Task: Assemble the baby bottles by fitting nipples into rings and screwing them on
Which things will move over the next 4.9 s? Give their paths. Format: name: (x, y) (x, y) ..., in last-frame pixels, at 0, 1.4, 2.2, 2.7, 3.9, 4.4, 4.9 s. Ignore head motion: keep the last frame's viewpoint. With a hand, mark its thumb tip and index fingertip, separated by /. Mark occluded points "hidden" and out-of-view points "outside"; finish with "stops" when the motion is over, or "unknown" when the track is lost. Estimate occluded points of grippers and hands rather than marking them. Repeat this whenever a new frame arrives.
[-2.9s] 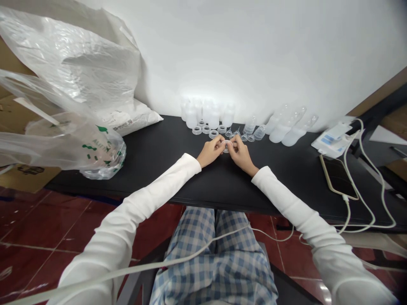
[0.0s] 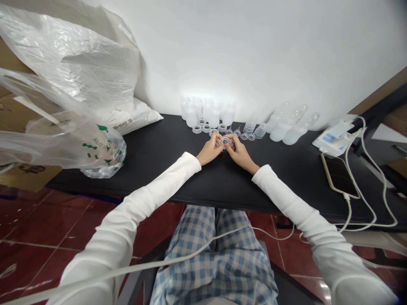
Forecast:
clear silicone nipple: (226, 142) (226, 145) (226, 141) (229, 142) (234, 140) stops
frosted baby bottle body: (185, 108) (185, 108) (185, 108) (185, 108) (185, 109) (199, 120) (215, 136)
left hand: (225, 145)/(222, 141) (226, 143)/(222, 143) (226, 143)/(219, 140) (200, 134)/(201, 123) (188, 117)/(182, 109) (198, 129)/(195, 113) (208, 142)/(214, 129)
right hand: (223, 143)/(224, 140) (224, 142)/(226, 143) (229, 140)/(229, 133) (228, 139)/(234, 141) (236, 134)/(234, 139) (227, 142)/(234, 135) (227, 144)/(231, 135)

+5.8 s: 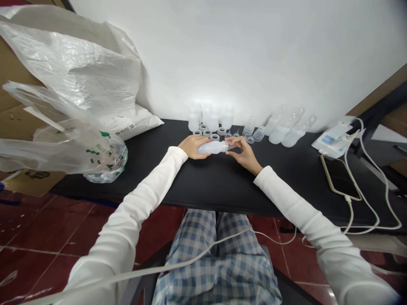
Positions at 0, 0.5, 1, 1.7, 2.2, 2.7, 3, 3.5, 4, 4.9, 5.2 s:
translucent screw ring: (225, 147) (226, 150) (228, 146) (232, 147) (231, 146) (231, 145) (232, 145) (230, 144) (223, 135) (229, 143) (234, 148)
clear silicone nipple: (231, 147) (231, 150) (233, 146) (237, 149) (235, 146) (237, 145) (238, 145) (237, 144) (230, 135) (235, 142) (239, 148)
frosted baby bottle body: (211, 147) (212, 149) (214, 145) (220, 143) (218, 144) (218, 144) (217, 146) (216, 145) (210, 136) (215, 145) (220, 149)
clear bottle cap: (260, 133) (260, 133) (260, 133) (260, 133) (260, 133) (260, 133) (260, 133) (265, 130) (240, 135) (237, 142) (240, 148)
left hand: (209, 154)/(211, 143) (212, 151)/(213, 145) (214, 151)/(214, 139) (213, 145)/(220, 138) (216, 150)/(221, 136) (215, 149)/(220, 137) (218, 152)/(219, 138) (217, 151)/(218, 137) (210, 142)/(211, 129) (220, 148)/(219, 141) (223, 155)/(225, 142)
right hand: (225, 153)/(232, 147) (227, 149)/(229, 142) (225, 152)/(228, 141) (230, 147)/(236, 150) (230, 145)/(232, 146) (244, 136)/(234, 136) (261, 131)/(259, 123) (261, 131)/(266, 122) (241, 138)/(244, 131) (233, 144)/(232, 137) (236, 139)/(238, 150)

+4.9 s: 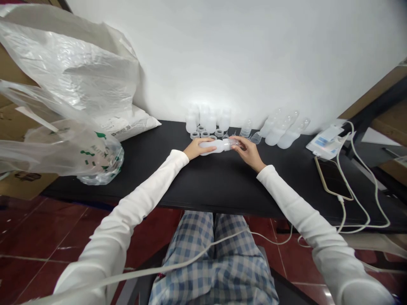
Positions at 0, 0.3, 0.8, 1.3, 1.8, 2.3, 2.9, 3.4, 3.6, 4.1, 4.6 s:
translucent screw ring: (226, 145) (231, 150) (228, 144) (231, 139) (293, 133) stops
clear silicone nipple: (232, 144) (236, 150) (234, 143) (237, 137) (300, 128) stops
frosted baby bottle body: (212, 147) (217, 150) (215, 147) (218, 142) (277, 145) (279, 144) stops
clear bottle cap: (233, 144) (237, 150) (236, 143) (238, 137) (301, 128) stops
translucent screw ring: (195, 136) (195, 136) (195, 136) (195, 136) (195, 136) (194, 134) (198, 138) (221, 140) (222, 140) (218, 140) (225, 146)
left hand: (217, 149)/(216, 142) (220, 157)/(222, 144) (220, 152)/(219, 141) (221, 151)/(221, 133) (212, 144)/(213, 135) (201, 141)/(200, 133) (198, 143)/(196, 138) (223, 143)/(222, 141) (227, 140)/(224, 140) (216, 132)/(215, 136) (227, 139)/(223, 141)
right hand: (230, 146)/(228, 139) (233, 141)/(235, 151) (229, 145)/(232, 139) (232, 139)/(230, 137) (289, 129)/(303, 123) (282, 127)/(300, 119) (231, 146)/(224, 140) (230, 145)/(228, 140) (231, 145)/(230, 140) (229, 144)/(225, 144) (226, 144)/(233, 140)

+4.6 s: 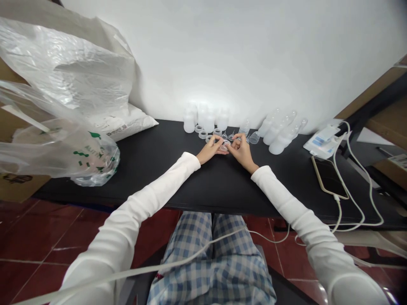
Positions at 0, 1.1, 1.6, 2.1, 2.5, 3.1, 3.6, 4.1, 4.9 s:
left hand: (225, 139)/(222, 141) (227, 148)/(222, 143) (226, 148)/(223, 143) (224, 141)/(223, 143) (225, 143)/(223, 145) (225, 143)/(223, 145) stops
right hand: (224, 144)/(232, 140) (222, 148)/(227, 144) (223, 145)/(228, 143) (224, 143)/(227, 143) stops

